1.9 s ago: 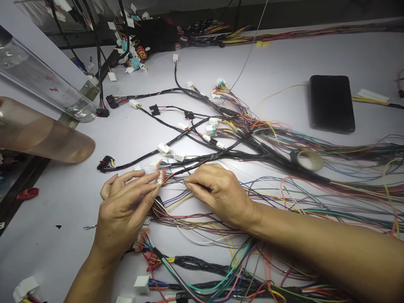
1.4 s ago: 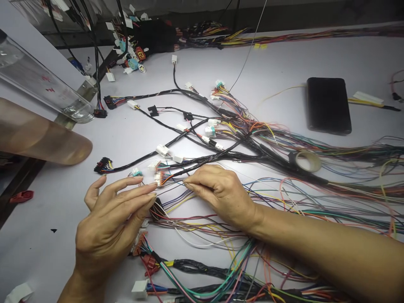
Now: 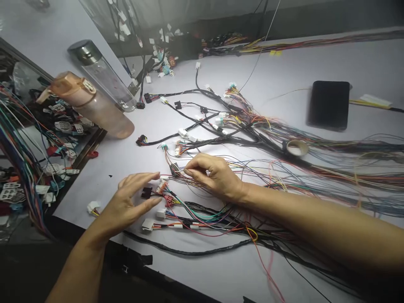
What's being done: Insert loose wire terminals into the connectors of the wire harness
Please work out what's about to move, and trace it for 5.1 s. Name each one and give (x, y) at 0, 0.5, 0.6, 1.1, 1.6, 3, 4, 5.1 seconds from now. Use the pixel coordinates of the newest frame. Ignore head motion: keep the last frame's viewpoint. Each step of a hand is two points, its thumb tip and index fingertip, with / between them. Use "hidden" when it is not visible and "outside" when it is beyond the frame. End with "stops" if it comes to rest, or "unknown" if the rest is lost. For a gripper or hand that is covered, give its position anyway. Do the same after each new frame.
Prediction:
large white multi-pin connector with orange back: (162, 187) (160, 186) (157, 184) (169, 164) (174, 171) (169, 167) (172, 168) (174, 167)
thin loose wire with metal terminal: (178, 175) (179, 173) (179, 172) (189, 157) (187, 160) (183, 166) stops
left hand: (158, 196)/(160, 173) (160, 194)/(164, 180) (158, 190)/(163, 174) (171, 171)/(169, 155) (175, 179)/(175, 162) (171, 175)/(169, 160) (176, 176)/(173, 162) (179, 176)/(174, 162)
right hand: (188, 172)/(187, 174) (188, 171)/(186, 174) (189, 170)/(187, 173) (197, 159)/(193, 161) (193, 160)/(190, 162) (188, 169)/(188, 175) stops

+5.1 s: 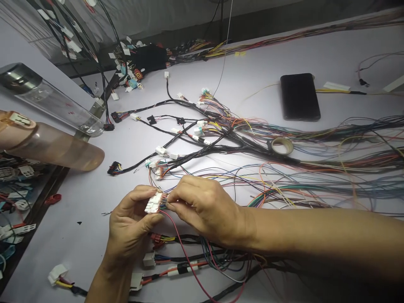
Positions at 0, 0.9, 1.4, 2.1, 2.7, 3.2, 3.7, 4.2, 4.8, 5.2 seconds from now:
large white multi-pin connector with orange back: (154, 203) (158, 202) (159, 200) (156, 201) (157, 201) (156, 202) (143, 206) (133, 211) (125, 196) (123, 198)
thin loose wire with metal terminal: (166, 202) (168, 203) (168, 200) (168, 198) (166, 199) (166, 200) (164, 207) (162, 214) (162, 203) (161, 213)
left hand: (161, 214)/(152, 196) (166, 212)/(156, 194) (165, 213)/(156, 190) (160, 211)/(153, 192) (160, 211)/(153, 194) (160, 211)/(151, 194) (145, 215)/(141, 194) (131, 222)/(132, 194) (120, 208)/(124, 182) (118, 209)/(123, 182)
right hand: (172, 203)/(171, 206) (173, 201)/(171, 206) (169, 202)/(168, 206) (172, 199)/(170, 200) (171, 201)/(170, 203) (170, 202)/(168, 202) (170, 218)/(180, 229) (168, 220)/(173, 217) (170, 211)/(172, 214) (163, 219)/(174, 216)

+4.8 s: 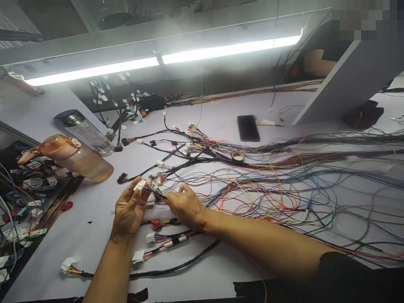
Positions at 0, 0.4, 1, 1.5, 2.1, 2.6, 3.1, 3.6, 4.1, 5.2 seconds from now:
thin loose wire with metal terminal: (162, 195) (162, 200) (158, 179) (152, 178) (147, 182) (149, 182) (147, 187) (148, 188) stops
left hand: (140, 189)/(139, 179) (138, 190)/(138, 179) (133, 192)/(133, 179) (133, 192)/(134, 181) (134, 194)/(135, 182) (135, 193)/(137, 183) (132, 192)/(135, 183) (137, 193)/(138, 184) (141, 195)/(142, 185) (144, 194)/(142, 185)
right hand: (168, 200)/(169, 204) (164, 202)/(170, 204) (159, 180)/(166, 185) (153, 180)/(155, 180) (149, 183)/(148, 181) (153, 180)/(154, 184) (150, 185)/(153, 188) stops

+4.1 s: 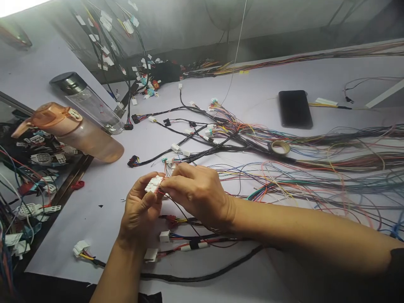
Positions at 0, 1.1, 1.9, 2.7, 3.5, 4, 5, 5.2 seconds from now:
large white multi-pin connector with orange back: (153, 184) (155, 184) (157, 184) (147, 182) (160, 181) (128, 204) (130, 211) (129, 210)
left hand: (153, 192)/(154, 176) (156, 190)/(154, 176) (162, 190)/(155, 175) (148, 187)/(151, 173) (162, 180)/(165, 173) (125, 219)/(129, 189) (126, 221)/(134, 195) (124, 223)/(132, 196)
right hand: (166, 184)/(166, 187) (167, 182)/(168, 184) (170, 183)/(169, 186) (224, 152)/(220, 157) (264, 211)/(250, 203) (203, 203)/(197, 186) (190, 200)/(189, 187) (168, 199)/(180, 174)

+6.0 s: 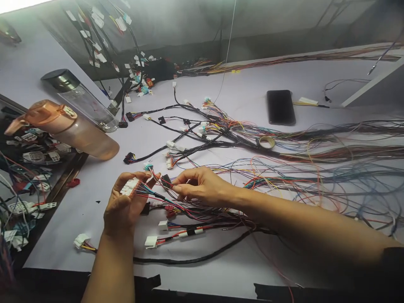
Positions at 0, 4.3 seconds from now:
large white multi-pin connector with orange back: (130, 187) (139, 194)
black multi-pin connector: (167, 181) (175, 179)
left hand: (129, 195)/(132, 178) (139, 195)/(139, 186)
right hand: (172, 189)/(172, 192) (229, 197)/(231, 195)

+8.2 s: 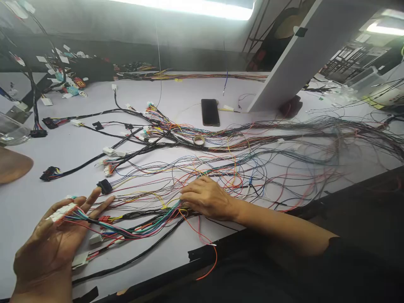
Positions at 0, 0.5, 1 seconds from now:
right hand: (184, 204)/(181, 198) (191, 198)/(189, 194) (180, 203)/(172, 191)

